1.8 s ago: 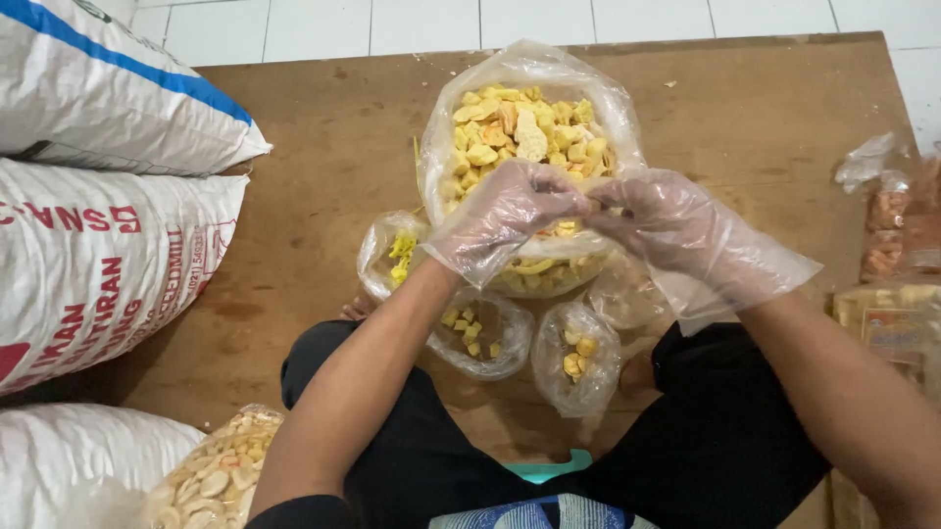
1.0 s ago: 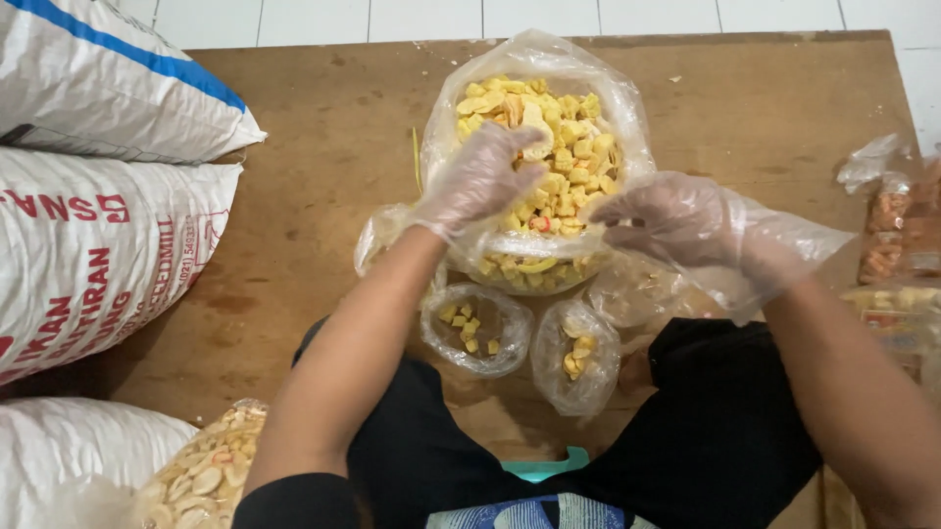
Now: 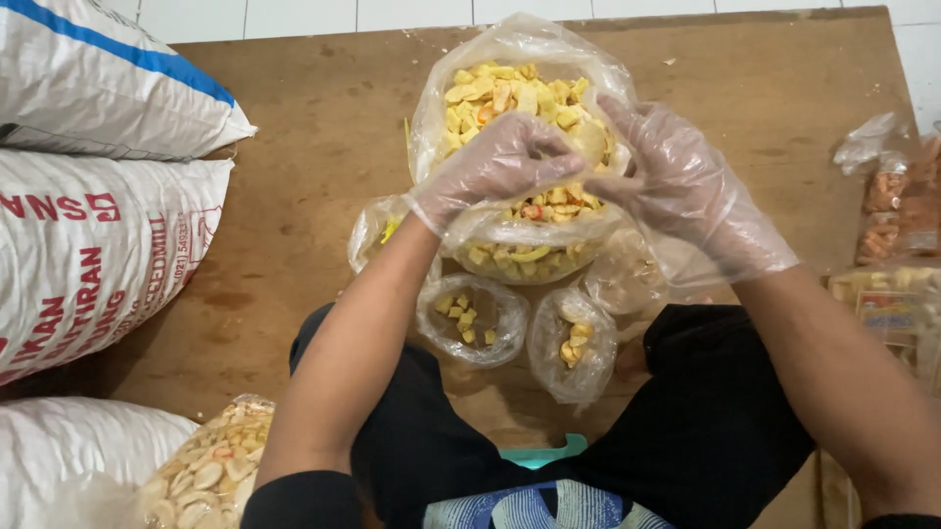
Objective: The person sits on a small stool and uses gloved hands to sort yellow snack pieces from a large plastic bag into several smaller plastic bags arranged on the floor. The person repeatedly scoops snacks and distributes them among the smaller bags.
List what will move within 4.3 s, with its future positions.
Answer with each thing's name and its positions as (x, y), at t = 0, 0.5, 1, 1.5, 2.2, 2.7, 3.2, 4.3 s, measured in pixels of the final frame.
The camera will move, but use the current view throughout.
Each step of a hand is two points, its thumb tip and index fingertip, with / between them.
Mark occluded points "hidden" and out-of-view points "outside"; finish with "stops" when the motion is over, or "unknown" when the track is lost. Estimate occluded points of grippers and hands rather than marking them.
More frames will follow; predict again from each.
large pale oval cracker: (587, 143) (606, 225) hidden hidden hidden hidden hidden hidden
left hand: (586, 168)/(584, 177) (522, 146)/(527, 166) (526, 156)/(526, 161) (523, 174)/(526, 151) (528, 173)/(538, 161) (587, 203)/(577, 207) (569, 203)/(556, 203) (536, 159)/(551, 102)
right hand: (593, 184)/(601, 93) (597, 254)/(571, 197) (606, 313)/(568, 266) (595, 287)/(564, 248) (602, 213)/(577, 168) (590, 225)/(584, 203) (595, 324)/(599, 316) (561, 216)/(569, 195)

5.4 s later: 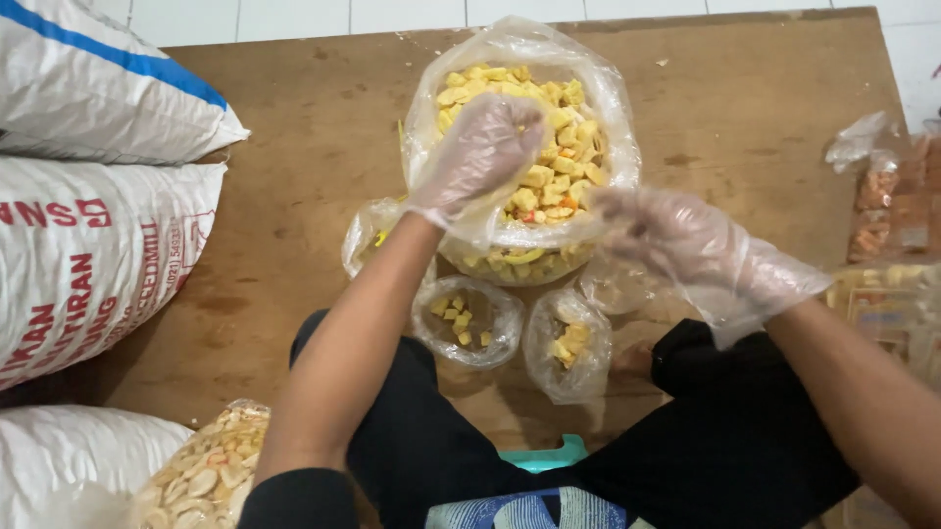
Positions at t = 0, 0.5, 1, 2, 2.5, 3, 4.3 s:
small clear plastic bag for orange pieces: (620, 281) (620, 281) (620, 281) (641, 258) (692, 244) (694, 259) (613, 281)
left hand: (545, 134)/(523, 165) (586, 279)/(586, 290) (565, 355)/(554, 356) (563, 362)/(541, 328) (687, 281)/(662, 252) (669, 281)/(631, 253) (424, 264)/(409, 258)
right hand: (601, 217)/(582, 208) (600, 282)/(597, 286) (566, 359)/(567, 330) (616, 348)/(624, 333) (709, 288)/(730, 273) (751, 298)/(783, 288) (703, 120)/(720, 96)

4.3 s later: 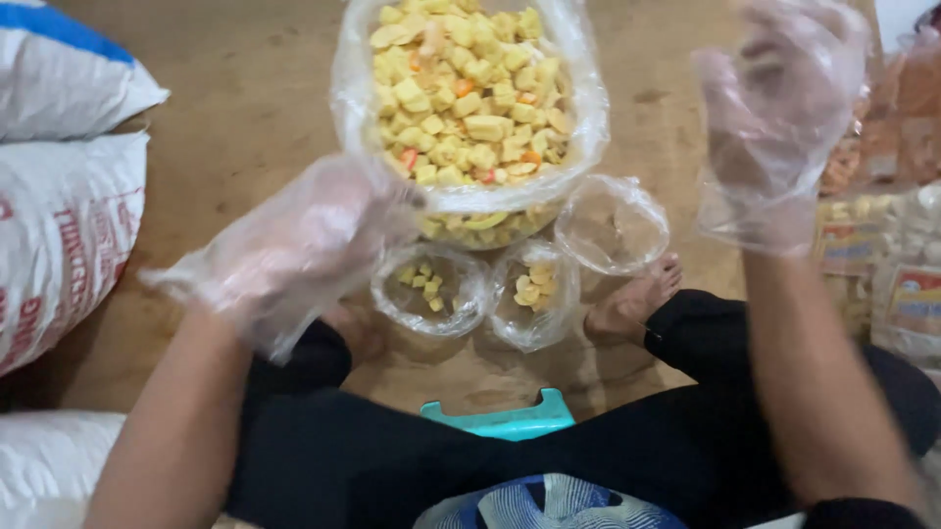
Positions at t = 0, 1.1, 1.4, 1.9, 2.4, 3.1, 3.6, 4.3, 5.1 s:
small orange snack piece: hidden hidden (603, 161) (608, 263) hidden hidden hidden hidden hidden
left hand: (393, 234)/(378, 226) (418, 168)/(416, 185) (399, 174)/(412, 199) (386, 165)/(414, 176) (419, 160)/(421, 179) (428, 141)/(432, 153) (467, 129)/(469, 145) (462, 113)/(453, 124) (500, 84)/(533, 101)
right hand: (708, 63)/(729, 34) (546, 158)/(572, 161) (602, 153)/(608, 151) (651, 198)/(648, 167) (492, 199)/(530, 218) (550, 167)/(576, 148) (543, 127)/(557, 139) (629, 164)/(626, 160) (528, 124)/(512, 77)

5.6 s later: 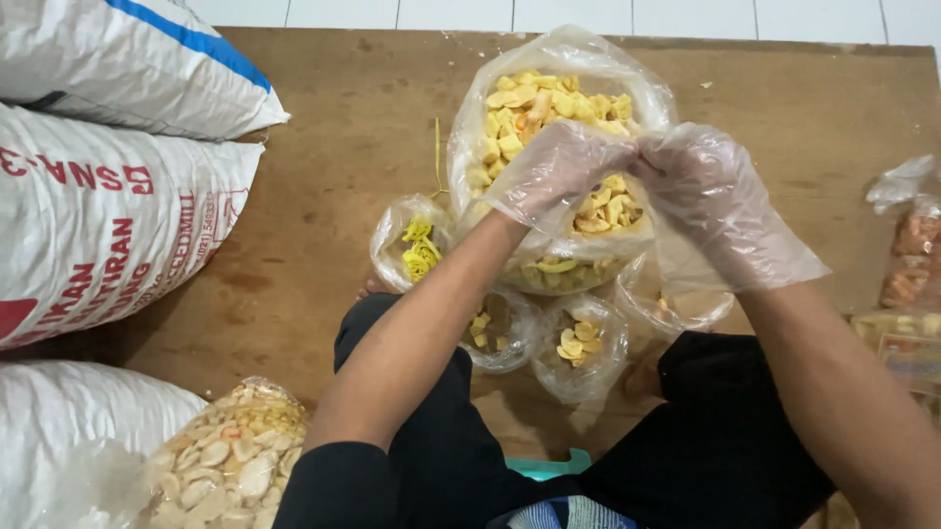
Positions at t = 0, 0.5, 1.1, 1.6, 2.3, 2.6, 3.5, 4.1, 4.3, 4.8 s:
small red-orange snack piece: hidden (705, 234) (666, 290) hidden hidden hidden hidden hidden hidden hidden
left hand: (580, 132)/(624, 139) (574, 123)/(544, 159) (529, 192)/(513, 191) (499, 182)/(498, 189) (525, 117)/(516, 134) (523, 119)/(519, 131) (523, 107)/(520, 127) (599, 146)/(569, 114) (623, 160)/(588, 129) (525, 154)/(527, 132)
right hand: (626, 154)/(636, 168) (703, 253)/(698, 236) (627, 170)/(610, 161) (555, 159)/(563, 154) (576, 150)/(589, 146) (615, 157)/(619, 138) (722, 240)/(727, 234) (620, 180)/(623, 137) (596, 187)/(584, 153) (651, 175)/(652, 164)

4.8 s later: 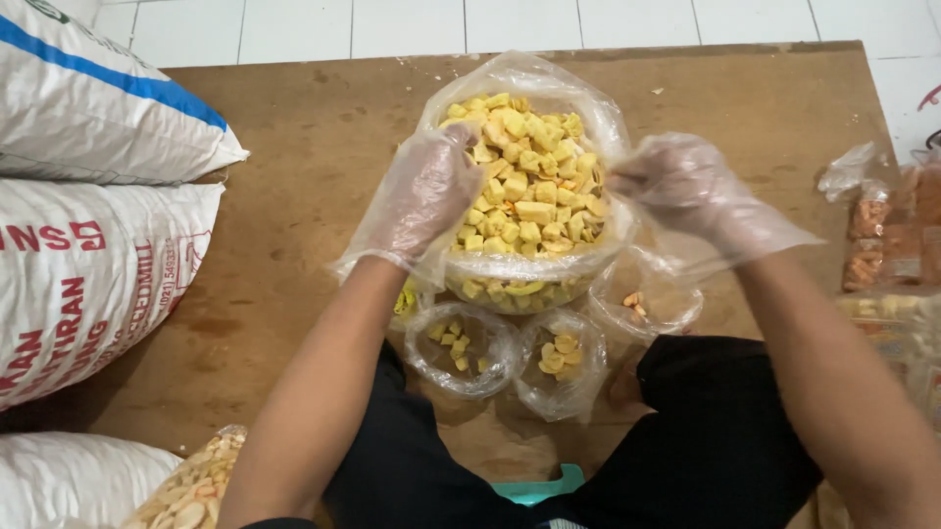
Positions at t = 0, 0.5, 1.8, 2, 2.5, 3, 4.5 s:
left hand: (480, 188)/(480, 164) (467, 204)/(471, 170) (497, 207)/(485, 212) (497, 173)/(491, 188) (469, 169)/(475, 150) (484, 176)/(489, 180) (544, 294)/(539, 289)
right hand: (608, 195)/(609, 184) (664, 231)/(655, 188) (578, 193)/(584, 200) (590, 178)/(593, 184) (666, 255)/(662, 249) (583, 197)/(579, 181) (562, 179)/(552, 166)

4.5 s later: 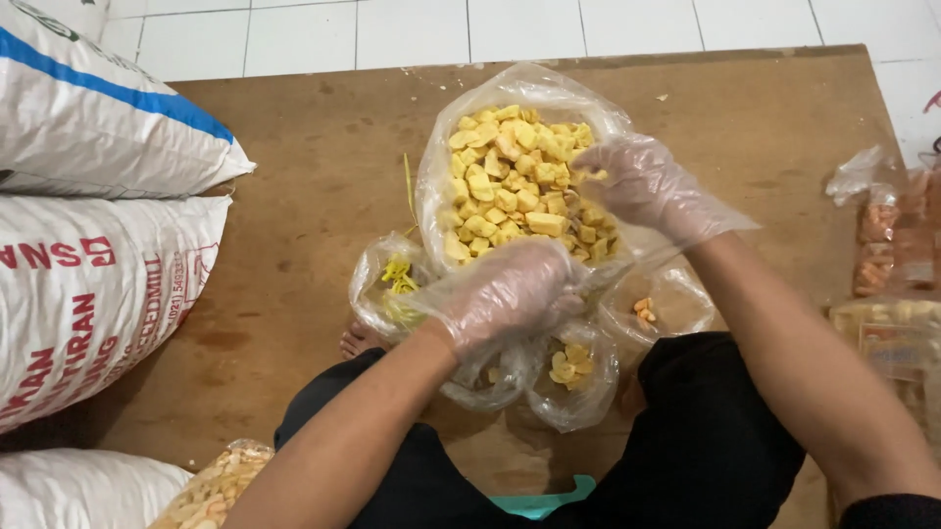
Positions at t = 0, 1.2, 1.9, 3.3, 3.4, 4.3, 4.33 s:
flat pale yellow chip: hidden hidden (545, 152) (611, 291) (605, 342) hidden hidden
left hand: (567, 309)/(561, 304) (483, 168)/(478, 162) (534, 176)/(527, 183) (491, 191)/(502, 175) (497, 197)/(513, 178) (535, 222)/(520, 188) (532, 220)/(523, 189)
right hand: (580, 191)/(568, 178) (497, 174)/(489, 175) (558, 181)/(542, 166) (614, 273)/(597, 256) (620, 296)/(601, 278) stops

